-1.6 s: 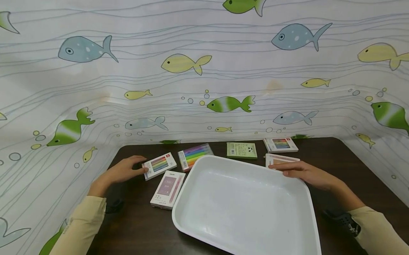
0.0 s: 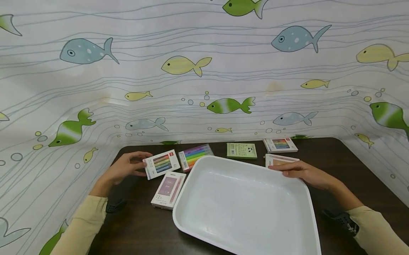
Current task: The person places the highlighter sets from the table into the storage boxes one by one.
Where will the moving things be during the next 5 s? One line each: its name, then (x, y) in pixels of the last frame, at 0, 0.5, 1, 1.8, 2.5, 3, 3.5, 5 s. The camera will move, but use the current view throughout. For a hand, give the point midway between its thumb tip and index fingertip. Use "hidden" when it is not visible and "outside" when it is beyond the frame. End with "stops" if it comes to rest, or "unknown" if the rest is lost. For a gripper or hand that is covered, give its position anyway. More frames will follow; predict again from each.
white box of multicolored highlighters with red logo: (162, 164) (161, 163) (160, 159) (171, 159) (191, 172) (208, 194) (218, 212) (216, 211)
left hand: (145, 161) (144, 161) (142, 157) (151, 156) (171, 169) (189, 187) (199, 201) (173, 167)

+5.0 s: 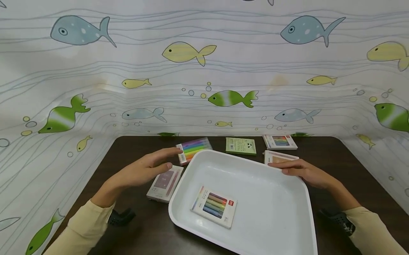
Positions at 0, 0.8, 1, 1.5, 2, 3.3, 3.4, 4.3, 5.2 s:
white and pink highlighter box: (165, 183) (164, 182) (164, 182) (163, 182) (161, 181) (156, 174) (157, 174) (164, 176) (182, 181)
left hand: (171, 160) (162, 180) (163, 180) (162, 179) (158, 174) (152, 163) (152, 163) (157, 163) (172, 168)

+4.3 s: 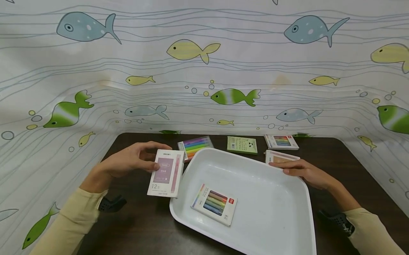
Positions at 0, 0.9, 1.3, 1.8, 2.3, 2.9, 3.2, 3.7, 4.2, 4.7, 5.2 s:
white and pink highlighter box: (166, 173) (183, 178) (193, 187) (198, 195) stops
left hand: (160, 160) (174, 165) (184, 173) (190, 180) (190, 176) (182, 161) (179, 158) (177, 150) (180, 148) (182, 153) (181, 153)

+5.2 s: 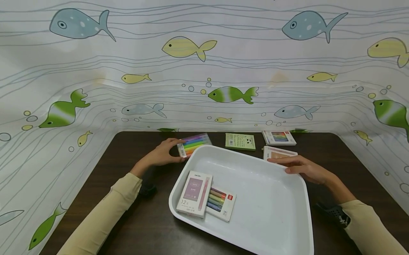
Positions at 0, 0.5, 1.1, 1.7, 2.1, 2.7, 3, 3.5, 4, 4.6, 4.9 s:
clear case of neon highlighters: (194, 145) (191, 144) (187, 144) (187, 143) (187, 143) (185, 140) (185, 136) (192, 136) (210, 153) (225, 182) (229, 195)
left hand: (180, 151) (176, 150) (171, 147) (170, 145) (170, 144) (169, 141) (167, 137) (172, 136) (190, 153) (208, 178) (214, 189)

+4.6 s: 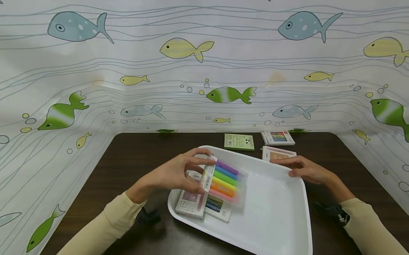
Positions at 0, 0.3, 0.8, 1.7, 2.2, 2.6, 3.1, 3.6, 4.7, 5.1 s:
clear case of neon highlighters: (224, 182) (228, 195) (237, 204) stops
left hand: (207, 178) (213, 189) (214, 186) (221, 155) (223, 135) (233, 136) (231, 136) (230, 142) (234, 138) (236, 138)

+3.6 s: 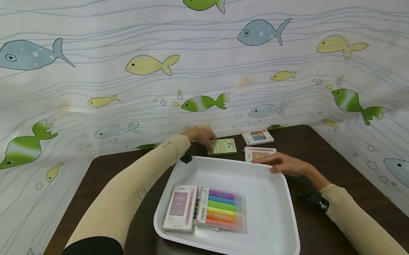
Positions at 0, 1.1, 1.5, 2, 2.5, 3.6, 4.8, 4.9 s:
green panda highlighter pack: (222, 147) (225, 148) (226, 148) (223, 141) (220, 139) (234, 207) (248, 215) (248, 215)
left hand: (212, 147) (214, 144) (216, 143) (213, 136) (206, 137) (223, 197) (173, 156) (174, 156)

